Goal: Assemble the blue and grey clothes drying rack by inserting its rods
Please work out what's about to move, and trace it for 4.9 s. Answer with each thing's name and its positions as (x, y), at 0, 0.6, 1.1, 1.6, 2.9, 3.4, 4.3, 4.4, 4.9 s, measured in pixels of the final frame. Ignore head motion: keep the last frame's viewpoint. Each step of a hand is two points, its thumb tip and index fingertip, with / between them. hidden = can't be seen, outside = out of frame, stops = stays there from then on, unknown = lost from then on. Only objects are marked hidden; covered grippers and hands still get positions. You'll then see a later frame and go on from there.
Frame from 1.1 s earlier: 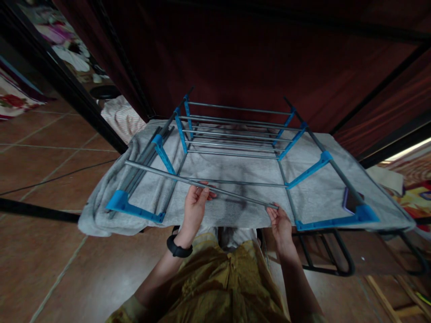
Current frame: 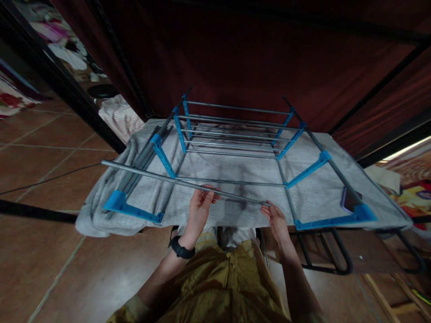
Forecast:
grey metal rod: (187, 184) (182, 183) (177, 181) (171, 181) (160, 171) (143, 151) (160, 118) (166, 113) (178, 108)
left hand: (214, 192)/(212, 189) (214, 192)/(211, 189) (217, 194)/(214, 190) (220, 195)/(217, 191) (217, 192)/(217, 188) (216, 191)/(215, 187) (221, 200)/(218, 194) stops
right hand: (270, 206)/(267, 203) (266, 208)/(266, 202) (261, 209)/(261, 204) (260, 209)/(260, 204) (254, 209)/(253, 205) (242, 211)/(241, 210) (225, 220)/(223, 221) (224, 220)/(221, 223) (224, 224)/(221, 217)

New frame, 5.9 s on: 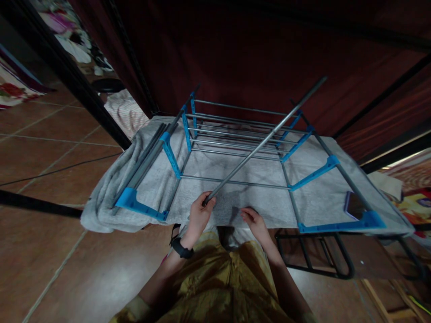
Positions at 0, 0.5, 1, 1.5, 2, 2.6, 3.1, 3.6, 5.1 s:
grey metal rod: (268, 137) (271, 176) (261, 187) (255, 201) (247, 205) (245, 204) (245, 205) (244, 206) (243, 202)
left hand: (216, 199)/(216, 197) (209, 203)/(209, 200) (205, 206)/(207, 202) (206, 208)/(209, 206) stops
right hand: (244, 214)/(240, 212) (250, 212)/(246, 210) (261, 208)/(260, 205) (273, 209)/(273, 206) (277, 210)/(278, 208) (281, 205)/(280, 207) stops

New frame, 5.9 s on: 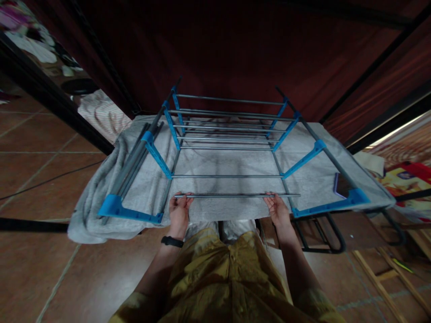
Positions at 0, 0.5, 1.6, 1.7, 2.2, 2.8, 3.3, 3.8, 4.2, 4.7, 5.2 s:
grey metal rod: (237, 195) (236, 195) (236, 195) (236, 195) (235, 195) (235, 194) (234, 194) (232, 194) (231, 194) (227, 194) (226, 193)
left hand: (186, 195)/(181, 195) (185, 195)/(183, 199) (194, 195)/(190, 201) (193, 195)/(190, 201) (193, 195)/(188, 204) (192, 194)/(188, 203) (192, 194)/(188, 203) (194, 196)/(189, 201) (196, 197)/(192, 198) (192, 195)/(188, 199) (190, 195)/(189, 199)

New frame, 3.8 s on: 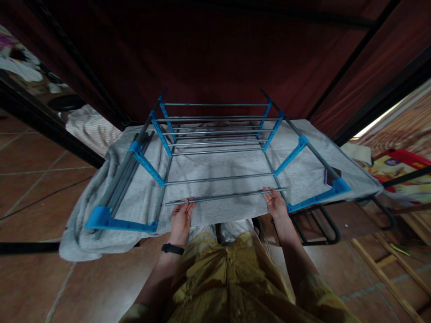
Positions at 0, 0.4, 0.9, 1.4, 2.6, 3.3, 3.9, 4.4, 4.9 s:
grey metal rod: (226, 196) (225, 196) (221, 196) (220, 196) (218, 197) (215, 192) (215, 188) stops
left hand: (188, 201)/(183, 206) (191, 202)/(186, 203) (186, 200)/(182, 205) (184, 201)/(183, 205) (176, 204)/(177, 207) (179, 204)/(180, 206) (181, 202)/(183, 203) stops
right hand: (271, 189)/(272, 189) (271, 189)/(271, 189) (271, 190)/(272, 189) (272, 189)/(273, 191) (272, 187)/(272, 188) (271, 175)/(272, 177) (272, 169)/(272, 169) stops

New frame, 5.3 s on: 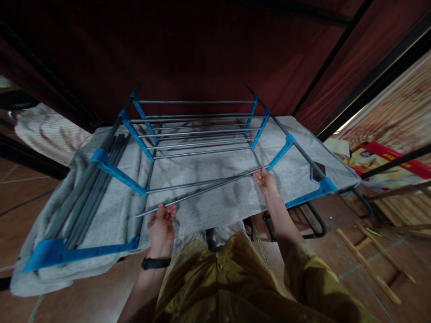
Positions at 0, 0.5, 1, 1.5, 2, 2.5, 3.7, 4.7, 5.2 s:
grey metal rod: (203, 190) (206, 183) (207, 179) (208, 174) (207, 172) (208, 172) (209, 175) stops
left hand: (164, 204)/(166, 209) (158, 191)/(158, 198) (157, 183)/(158, 191) (156, 175)/(157, 183) (155, 172)/(156, 177) (157, 172)/(157, 178) (161, 178)/(161, 183) (162, 179)/(162, 184) (142, 195)/(129, 194)
right hand: (262, 168)/(263, 169) (263, 169)/(262, 168) (262, 168)/(262, 168) (262, 167)/(262, 168) (263, 166)/(262, 168) (262, 167)/(262, 168) (262, 167)/(262, 168) (259, 169)/(259, 170) (194, 183)/(190, 182)

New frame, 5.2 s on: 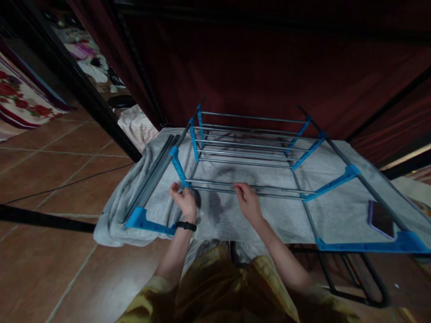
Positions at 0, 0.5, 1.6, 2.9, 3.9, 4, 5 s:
left hand: (188, 188)/(179, 185) (189, 184)/(188, 182) (189, 186)/(189, 182) (188, 185)/(189, 183) (205, 225)/(213, 218) (196, 245)/(205, 241) (143, 206)/(138, 197)
right hand: (236, 190)/(231, 188) (190, 185)/(188, 183) (189, 184)/(188, 185) (190, 183)/(192, 185) (243, 224)/(236, 215) (245, 226)/(238, 217) (246, 228)/(238, 218)

